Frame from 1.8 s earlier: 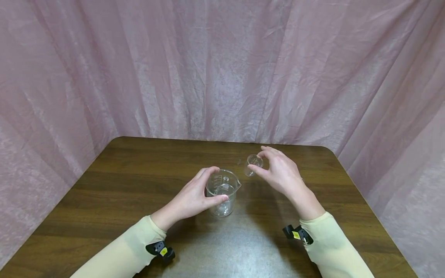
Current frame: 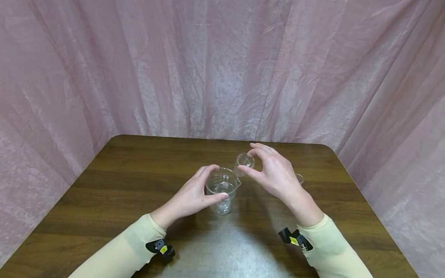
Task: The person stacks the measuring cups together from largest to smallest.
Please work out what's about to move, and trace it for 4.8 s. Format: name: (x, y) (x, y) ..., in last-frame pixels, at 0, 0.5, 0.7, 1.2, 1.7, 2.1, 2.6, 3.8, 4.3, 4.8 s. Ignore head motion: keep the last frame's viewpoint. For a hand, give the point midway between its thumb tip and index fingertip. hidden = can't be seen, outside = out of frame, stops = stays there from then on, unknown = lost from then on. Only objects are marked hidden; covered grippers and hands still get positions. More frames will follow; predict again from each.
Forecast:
small glass beaker: (244, 164) (238, 167) (235, 169) (230, 175) (230, 177) (231, 177) (230, 179) (227, 186) (226, 188) (224, 191)
right hand: (242, 162) (235, 165) (232, 166) (228, 172) (228, 172) (229, 172) (229, 173) (223, 179) (223, 182) (222, 186)

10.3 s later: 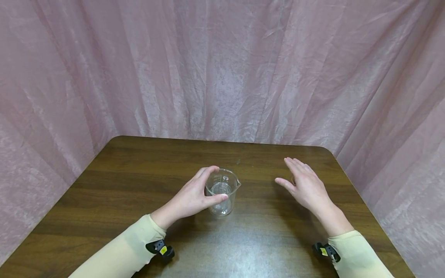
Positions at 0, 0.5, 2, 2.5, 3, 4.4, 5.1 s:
right hand: (278, 169) (286, 169) (289, 184) (290, 185) (290, 184) (290, 183) (287, 181)

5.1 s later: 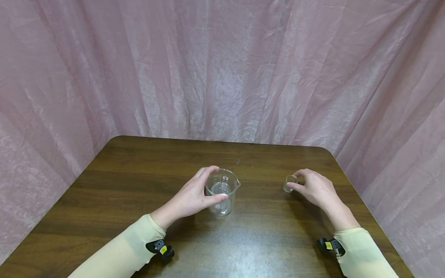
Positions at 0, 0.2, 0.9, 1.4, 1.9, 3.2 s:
tiny glass beaker: (290, 184) (289, 183) (285, 180) (279, 177) (273, 176) (261, 171)
right hand: (287, 181) (286, 180) (282, 176) (277, 174) (272, 173) (260, 170)

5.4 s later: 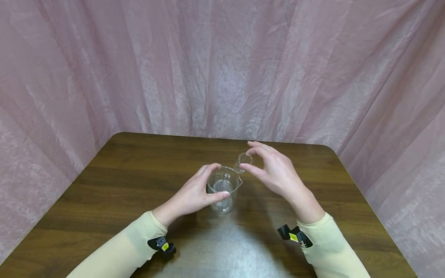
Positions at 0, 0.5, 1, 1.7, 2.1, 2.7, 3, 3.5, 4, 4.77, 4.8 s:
tiny glass beaker: (243, 163) (236, 166) (230, 170) (226, 176) (226, 178) (224, 181) (224, 182) (224, 184) (223, 186) stops
right hand: (242, 161) (234, 164) (228, 168) (225, 174) (224, 176) (222, 178) (222, 179) (222, 181) (222, 183) stops

